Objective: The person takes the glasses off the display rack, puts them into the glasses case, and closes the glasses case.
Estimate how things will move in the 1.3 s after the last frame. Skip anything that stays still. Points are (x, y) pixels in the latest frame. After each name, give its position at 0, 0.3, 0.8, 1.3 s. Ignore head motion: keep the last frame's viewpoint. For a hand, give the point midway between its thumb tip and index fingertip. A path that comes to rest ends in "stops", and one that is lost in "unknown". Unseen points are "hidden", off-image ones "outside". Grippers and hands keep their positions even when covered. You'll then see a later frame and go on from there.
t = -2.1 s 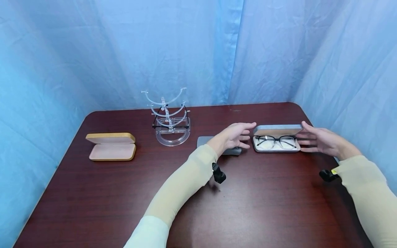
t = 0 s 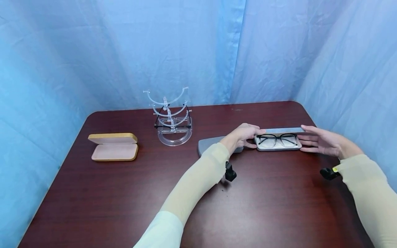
right hand: (306, 127) (306, 129) (302, 134) (300, 136)

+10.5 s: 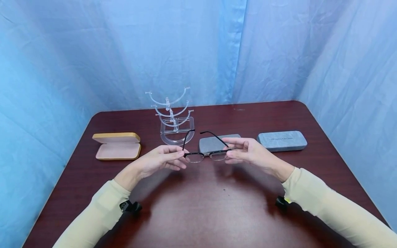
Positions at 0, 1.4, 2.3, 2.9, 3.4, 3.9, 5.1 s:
black half-rim glasses: (207, 155) (204, 151) (202, 148) (203, 144) stops
left hand: (190, 154) (186, 144) (186, 141) (186, 138) (188, 140) stops
right hand: (228, 147) (225, 147) (222, 147) (223, 140) stops

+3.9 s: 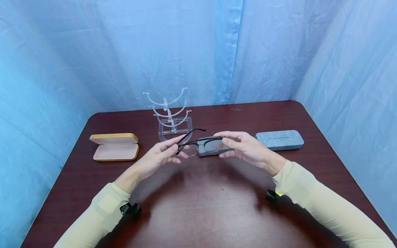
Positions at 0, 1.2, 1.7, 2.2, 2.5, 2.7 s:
black half-rim glasses: (200, 145) (201, 144) (200, 144) (199, 145) (196, 144) (192, 142)
left hand: (187, 140) (188, 141) (187, 141) (186, 143) (183, 144) (178, 143)
right hand: (220, 138) (220, 137) (220, 138) (219, 139) (216, 138) (212, 136)

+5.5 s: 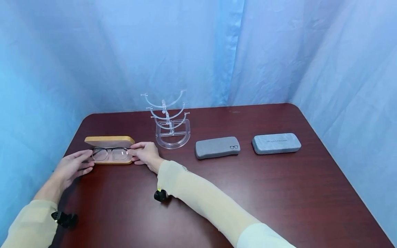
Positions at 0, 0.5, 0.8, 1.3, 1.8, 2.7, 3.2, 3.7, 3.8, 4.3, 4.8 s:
left hand: (99, 149) (99, 150) (99, 149) (89, 144) (90, 140) (97, 139) (97, 140) (95, 139) (95, 140) (98, 142) (98, 150)
right hand: (133, 148) (134, 149) (136, 148) (136, 146) (138, 140) (138, 138) (138, 140) (137, 142) (136, 142) (136, 143) (139, 148)

